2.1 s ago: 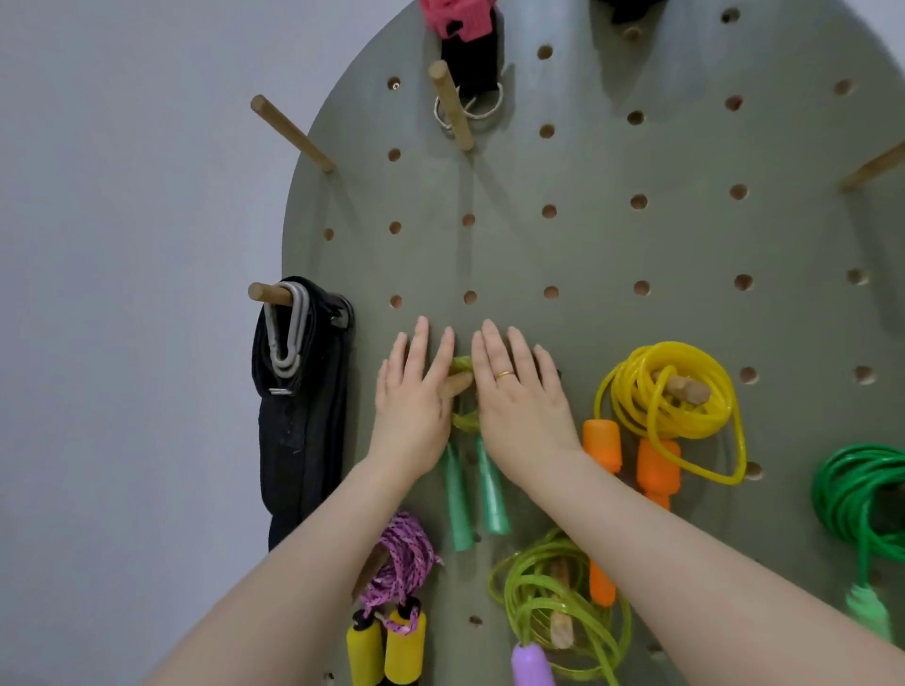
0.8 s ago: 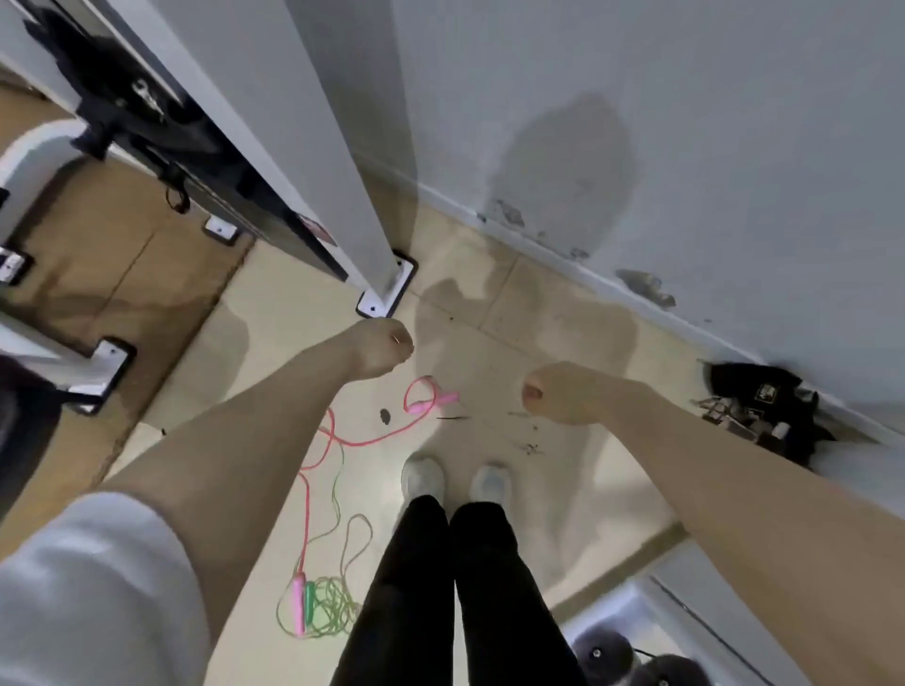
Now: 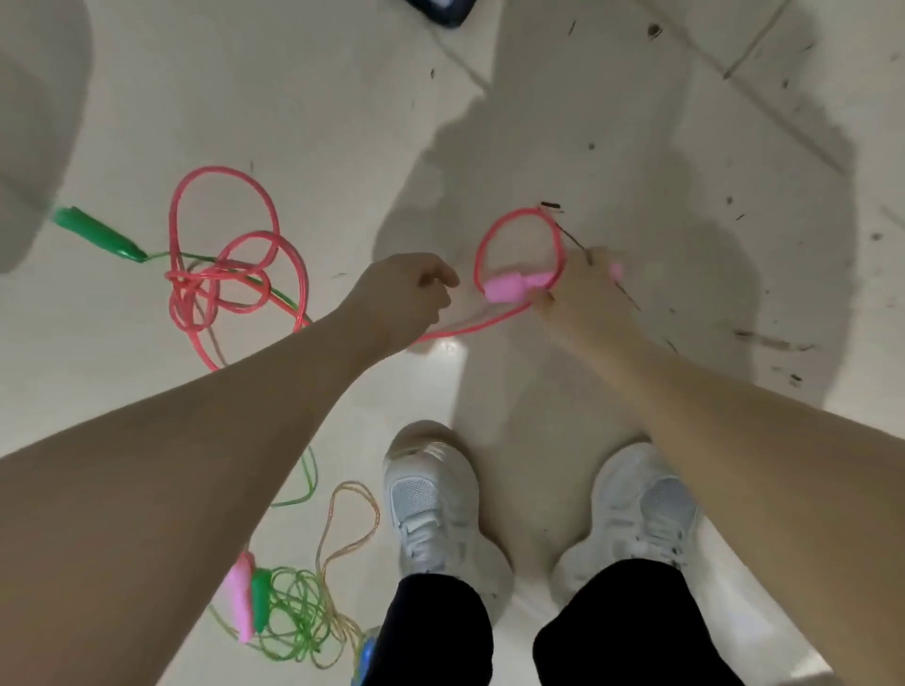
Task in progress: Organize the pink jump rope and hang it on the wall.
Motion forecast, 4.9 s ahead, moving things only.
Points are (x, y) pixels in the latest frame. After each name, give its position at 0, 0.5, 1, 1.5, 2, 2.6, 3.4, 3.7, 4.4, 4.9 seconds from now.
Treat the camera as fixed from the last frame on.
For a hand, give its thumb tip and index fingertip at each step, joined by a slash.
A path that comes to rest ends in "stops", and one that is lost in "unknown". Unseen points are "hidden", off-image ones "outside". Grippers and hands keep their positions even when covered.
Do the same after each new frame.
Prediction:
pink jump rope: (254, 283) (218, 277) hidden hidden hidden hidden hidden hidden hidden hidden
left hand: (434, 288)/(458, 288) (505, 298)/(491, 159) unknown
right hand: (536, 281)/(571, 261) (594, 327)/(578, 289) unknown

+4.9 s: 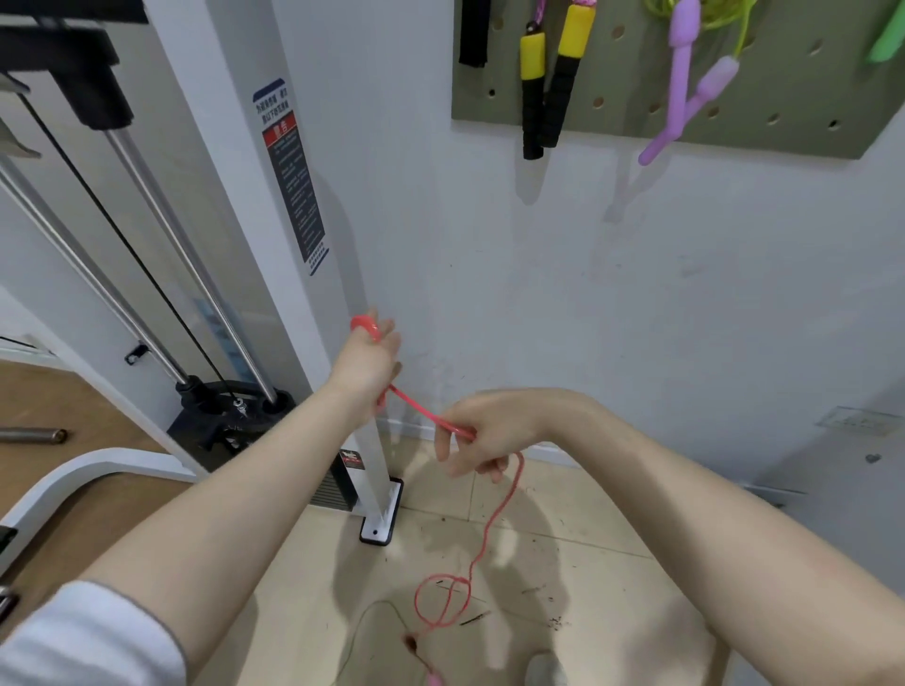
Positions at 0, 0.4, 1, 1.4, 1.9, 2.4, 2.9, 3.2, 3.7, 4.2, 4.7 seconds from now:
pink jump rope: (431, 417) (420, 377) (387, 343) (457, 357) (449, 325) (506, 365) (429, 331) (437, 355) (502, 334) (497, 335) (505, 319)
left hand: (400, 332)/(380, 309) (437, 292)/(489, 374) (372, 264)/(355, 247) (465, 309)/(478, 349) (462, 254)/(475, 243) (518, 304)/(559, 384) (462, 275)/(450, 264) (453, 341)/(449, 320) (548, 317)/(570, 307) (529, 332)/(525, 360) (561, 275)/(570, 274)
right hand: (449, 466)/(450, 460) (427, 330)/(459, 322) (467, 457)/(441, 441) (471, 320)/(484, 323) (502, 368)/(503, 402) (523, 336)/(551, 336) (495, 424)/(506, 448) (501, 402)/(495, 415) (510, 339)/(515, 377) (514, 349)/(522, 363) (526, 363)/(534, 383)

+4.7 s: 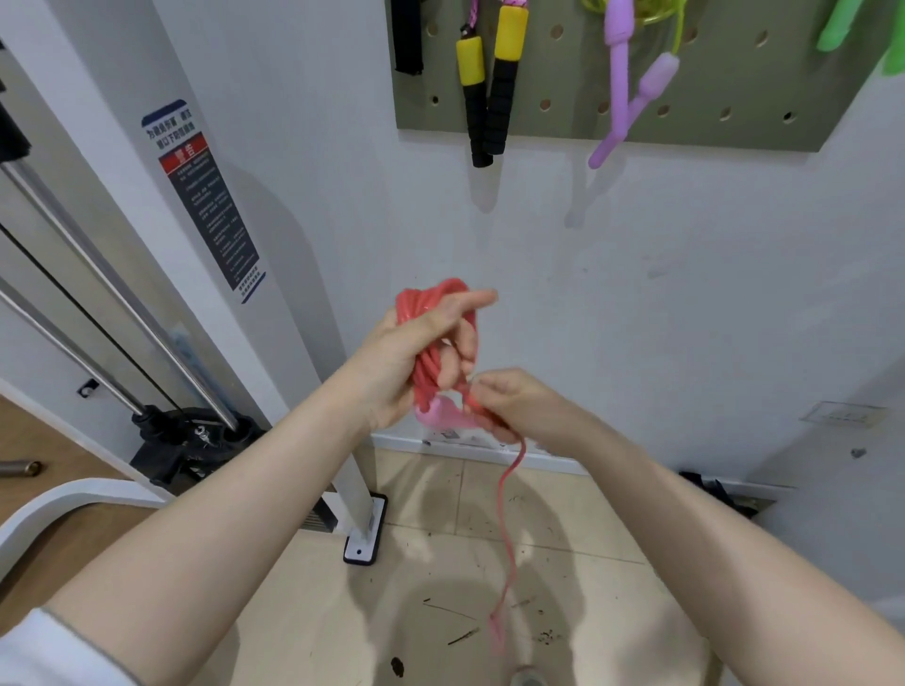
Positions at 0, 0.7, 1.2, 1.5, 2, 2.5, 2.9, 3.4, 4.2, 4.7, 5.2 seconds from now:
pink jump rope: (431, 347) (455, 388) (391, 340) (482, 385) (428, 348) (453, 399) (472, 396) (510, 394) (540, 384) (561, 393) (596, 350)
left hand: (475, 301)/(493, 297) (457, 318)/(468, 389) (418, 307)/(415, 294) (493, 301)/(532, 430) (434, 281)/(463, 293) (466, 335)/(486, 420) (475, 287)/(477, 418) (526, 310)/(525, 389) (521, 323)/(542, 373) (562, 335)/(569, 352) (579, 339)/(582, 367)
right hand: (467, 388)/(472, 411) (439, 309)/(458, 348) (457, 402)/(454, 402) (489, 298)/(509, 310) (488, 409)/(457, 379) (488, 378)/(468, 349) (477, 366)/(458, 358) (508, 357)/(512, 371) (544, 347)/(535, 351) (558, 374)/(569, 373) (599, 357)/(597, 342)

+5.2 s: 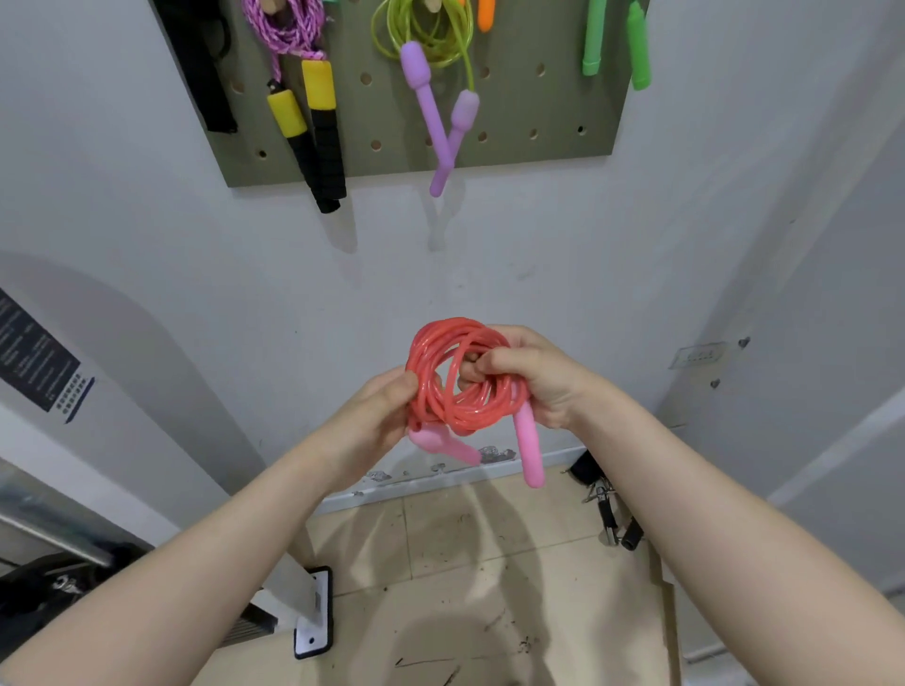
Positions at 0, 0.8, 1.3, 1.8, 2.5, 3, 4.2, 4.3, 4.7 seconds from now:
pink jump rope: (464, 378) (510, 298) (497, 304) (485, 310) (496, 323) (504, 323) (517, 286) (522, 264) (571, 88)
left hand: (439, 376)/(457, 395) (493, 337)/(500, 345) unknown
right hand: (470, 382)/(464, 368) (475, 362)/(499, 366) unknown

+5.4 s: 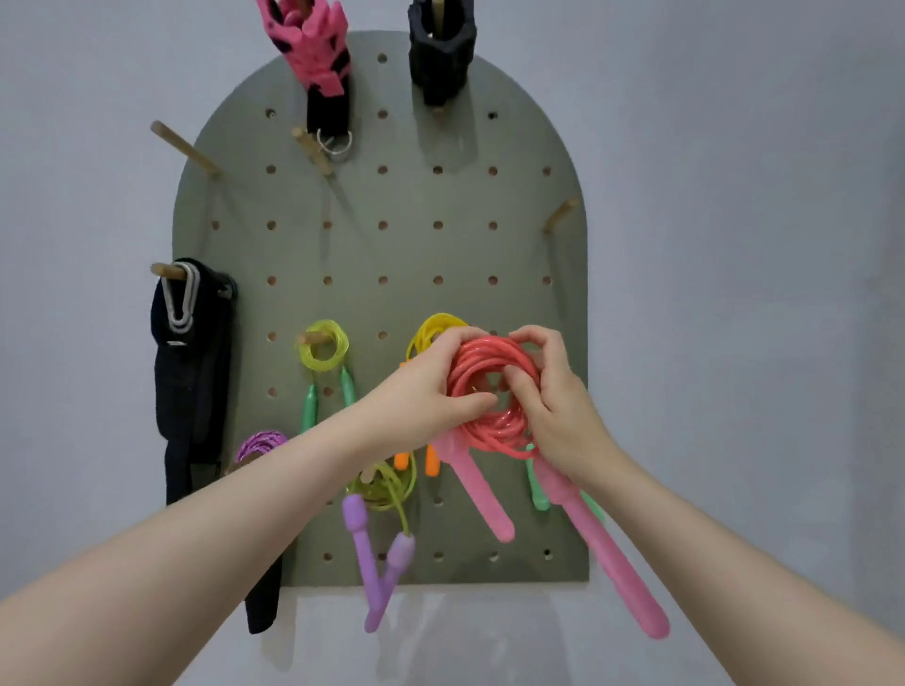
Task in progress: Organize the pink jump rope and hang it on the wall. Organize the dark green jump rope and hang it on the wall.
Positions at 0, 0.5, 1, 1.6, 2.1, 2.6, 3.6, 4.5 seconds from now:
pink jump rope: (492, 396) (579, 223) (563, 231) (554, 236) (547, 261) hidden hidden hidden
left hand: (499, 393)/(498, 339) (563, 222)/(584, 179) (544, 214)/(556, 172) (555, 257)/(547, 192) (458, 459)/(455, 422) outside unknown
right hand: (505, 361)/(507, 338) (592, 194)/(583, 180) (571, 206)/(567, 180) (566, 244)/(576, 202) (494, 482)/(483, 481) outside unknown

